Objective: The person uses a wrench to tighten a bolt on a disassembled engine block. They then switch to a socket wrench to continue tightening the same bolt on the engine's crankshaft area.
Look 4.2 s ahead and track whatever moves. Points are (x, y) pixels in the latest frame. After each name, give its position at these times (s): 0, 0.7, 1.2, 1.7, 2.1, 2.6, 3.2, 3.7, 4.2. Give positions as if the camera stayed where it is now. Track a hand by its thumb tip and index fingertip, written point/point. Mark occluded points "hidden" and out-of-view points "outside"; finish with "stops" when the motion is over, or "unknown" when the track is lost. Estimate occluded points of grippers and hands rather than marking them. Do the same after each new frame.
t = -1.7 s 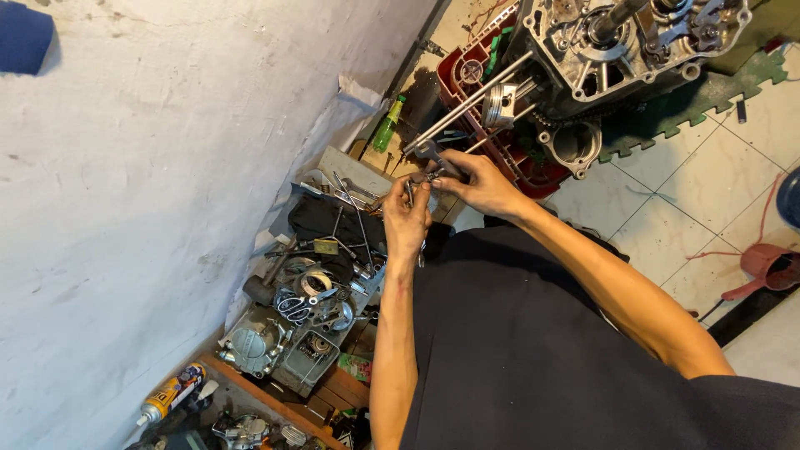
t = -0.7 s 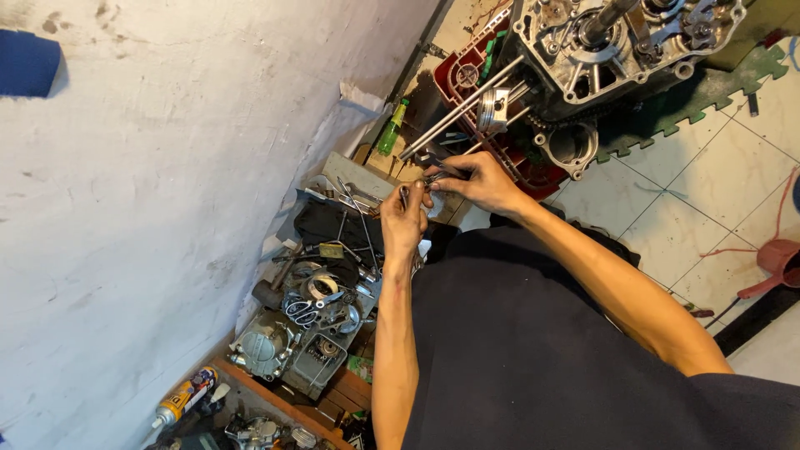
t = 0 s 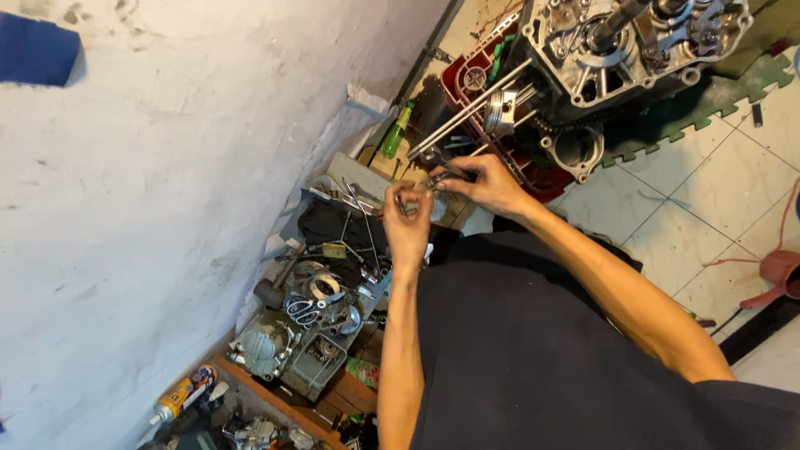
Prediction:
dark open-end wrench: (450, 169) (450, 169) (449, 169) (452, 167) (454, 166) (450, 167) (457, 164) (448, 170) (483, 173)
silver combination wrench: (402, 206) (426, 206) (428, 203) (453, 225) (448, 221) (435, 200) (430, 199) (426, 198) (422, 193)
left hand: (428, 194)/(417, 180) (433, 197)/(428, 185) (436, 202)/(423, 182) (440, 198)/(446, 188) (444, 201)/(451, 200) (430, 191)/(437, 186) (431, 194)/(437, 193) (422, 188)/(427, 170) (449, 180)/(440, 172)
right hand: (440, 187)/(433, 172) (440, 184)/(433, 170) (439, 185)/(432, 170) (441, 183)/(434, 172) (442, 182)/(437, 174) (440, 183)/(437, 169) (447, 178)/(443, 165) (441, 179)/(438, 170) (469, 188)/(474, 158)

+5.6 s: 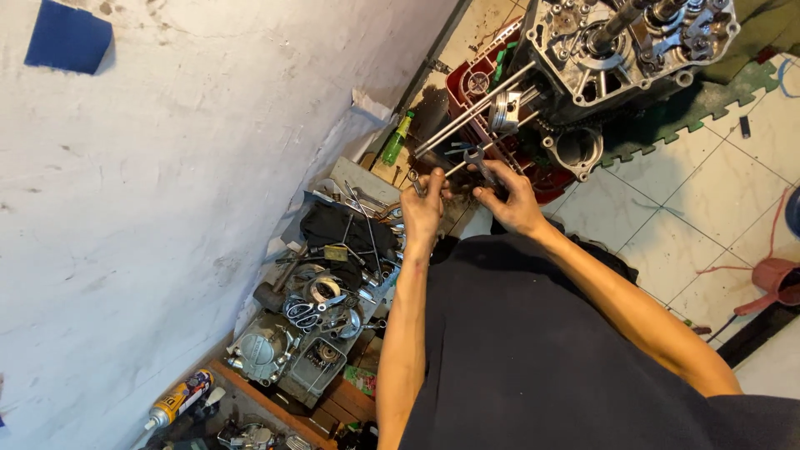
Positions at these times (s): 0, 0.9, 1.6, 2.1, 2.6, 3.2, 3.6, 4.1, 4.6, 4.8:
dark open-end wrench: (486, 172) (487, 174) (487, 174) (490, 192) (464, 190) (458, 198) stops
silver combination wrench: (418, 188) (415, 190) (415, 194) (416, 192) (409, 192) (408, 192) (410, 192) (456, 221) (448, 203) (447, 202)
left hand: (441, 173)/(447, 186) (448, 177)/(444, 175) (446, 182)/(443, 178) (430, 174)/(440, 178) (428, 180)/(434, 185) (434, 180)/(437, 184) (435, 181)/(439, 187) (442, 192)/(456, 200) (452, 194)/(436, 175) (453, 195)/(438, 174)
right hand: (475, 191)/(477, 164) (474, 193)/(473, 166) (474, 191)/(475, 165) (483, 194)/(477, 187) (453, 183)/(444, 185) (455, 196)/(446, 201) (458, 196)/(448, 200) (457, 196)/(449, 203) (457, 198)/(449, 189) (461, 197)/(452, 188)

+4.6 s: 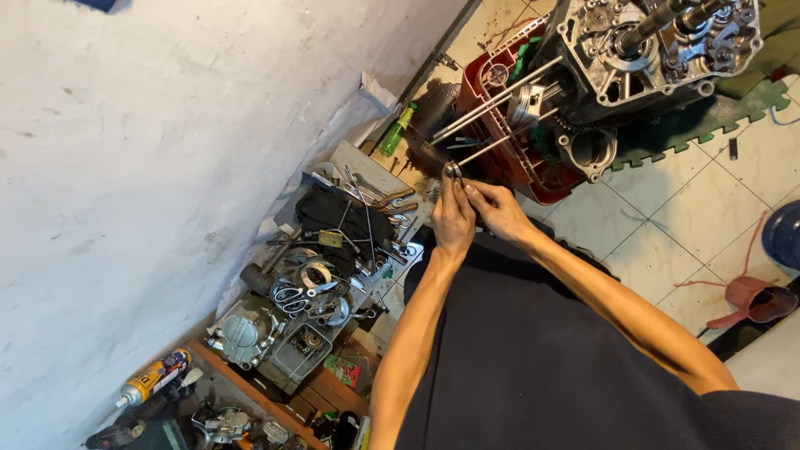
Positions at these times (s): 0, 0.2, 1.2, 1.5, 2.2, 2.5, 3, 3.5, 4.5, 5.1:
left hand: (461, 184)/(446, 164) (462, 186)/(448, 163) (458, 184)/(453, 165) (456, 183)/(452, 166) (457, 184)/(451, 162) (456, 185)/(448, 161) (453, 183)/(450, 164) (456, 186)/(446, 161) (448, 178)/(450, 170) (447, 163)/(455, 184)
right hand: (466, 189)/(457, 180) (470, 188)/(460, 179) (477, 215)/(469, 176) (479, 220)/(472, 184) (462, 210)/(464, 173) (464, 204)/(466, 171) (455, 186)/(452, 163) (458, 200)/(451, 163) (472, 204)/(459, 162) (475, 184)/(478, 180)

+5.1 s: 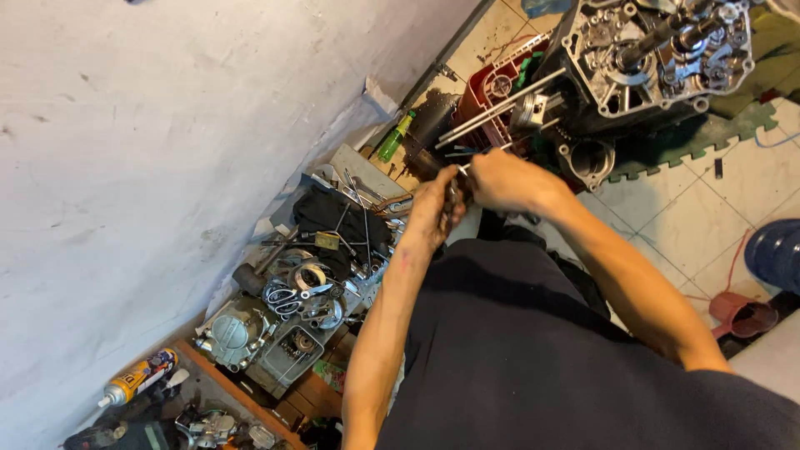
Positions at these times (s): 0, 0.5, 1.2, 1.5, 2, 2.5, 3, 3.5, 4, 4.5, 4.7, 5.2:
dark open-end wrench: (463, 184) (464, 182) (462, 185) (465, 187) (471, 191) (495, 235) (508, 272) hidden hidden hidden (499, 284) (477, 306)
silver combination wrench: (451, 196) (449, 196) hidden hidden hidden hidden hidden hidden hidden hidden hidden (470, 307)
left hand: (450, 166)/(457, 187) (446, 165)/(459, 175) (450, 186)/(447, 165) (499, 184)/(498, 169) (426, 160)/(433, 155) (402, 223)/(411, 224) (449, 381)/(446, 380) (496, 328)/(497, 329) (541, 386)/(517, 357) (535, 352)/(524, 341) (525, 346)/(522, 340) (477, 281)/(494, 274)
right hand: (479, 187)/(481, 184) (472, 198)/(472, 192) (459, 196)/(465, 187) (468, 210)/(475, 212) (468, 203)/(466, 180) (501, 246)/(499, 236) (501, 248)/(507, 246) (499, 261)/(504, 246) (502, 268)/(509, 252) (490, 276)/(497, 259) (493, 278)/(501, 262) (499, 312)/(489, 293)

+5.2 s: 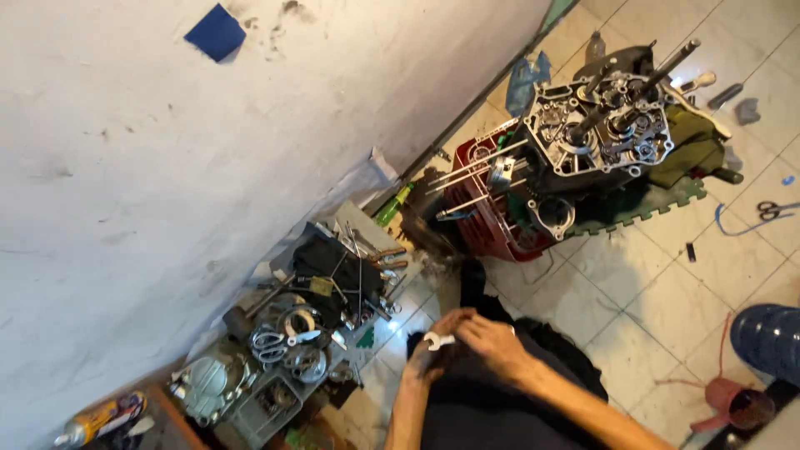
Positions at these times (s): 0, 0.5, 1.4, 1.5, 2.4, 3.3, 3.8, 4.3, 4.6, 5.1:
dark open-end wrench: (445, 340) (429, 302) (456, 232) (456, 234) (454, 228) (448, 220) stops
silver combination wrench: (438, 340) (444, 250) (435, 219) (437, 219) (435, 237) stops
left hand: (449, 315)/(467, 310) (438, 252)/(445, 244) (436, 218)/(431, 200) (441, 223)/(435, 204) (435, 208)/(434, 191) (432, 206)/(432, 193) (433, 203)/(437, 193) stops
right hand: (466, 349)/(459, 329) (446, 305)/(432, 288) (460, 247)/(457, 221) (459, 246)/(456, 220) (453, 240)/(453, 212) (449, 236)/(442, 213) (454, 220)/(445, 200) (453, 229)/(446, 209) (452, 227)/(446, 204) (458, 240)/(448, 208)

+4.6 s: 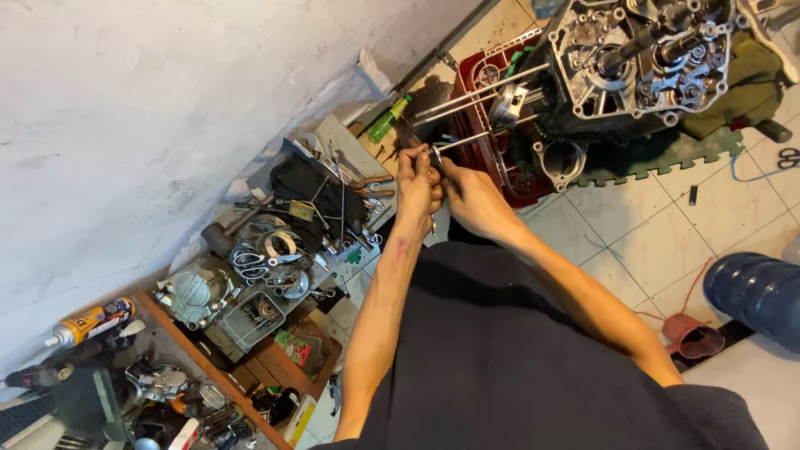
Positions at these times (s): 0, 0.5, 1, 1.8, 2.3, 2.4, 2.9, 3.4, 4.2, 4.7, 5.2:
dark open-end wrench: (444, 170) (440, 168) (440, 166) (435, 165) hidden hidden hidden (477, 196) (476, 187) (473, 184) (475, 175)
silver combination wrench: (431, 195) (430, 194) (432, 193) (433, 194) (431, 191) (433, 190) (436, 187) (433, 184) (429, 188) (428, 185) (414, 157)
left hand: (423, 153)/(427, 150) (423, 153)/(428, 151) (423, 155)/(430, 148) (424, 152)/(430, 155) (420, 151)/(432, 161) (422, 149)/(440, 163) (428, 140)/(434, 151) (425, 133)/(425, 142) (433, 138)/(425, 147) (426, 140)/(425, 142) (421, 136)/(423, 144)
right hand: (444, 179)/(438, 154) (452, 193)/(439, 159) (453, 196)/(443, 156) (426, 173)/(426, 158) (425, 183)/(430, 162) (429, 189)/(435, 177) (434, 210)/(437, 206) (479, 219)/(474, 220) (474, 209)/(471, 210) (473, 207)/(470, 208) (475, 201)/(470, 202)

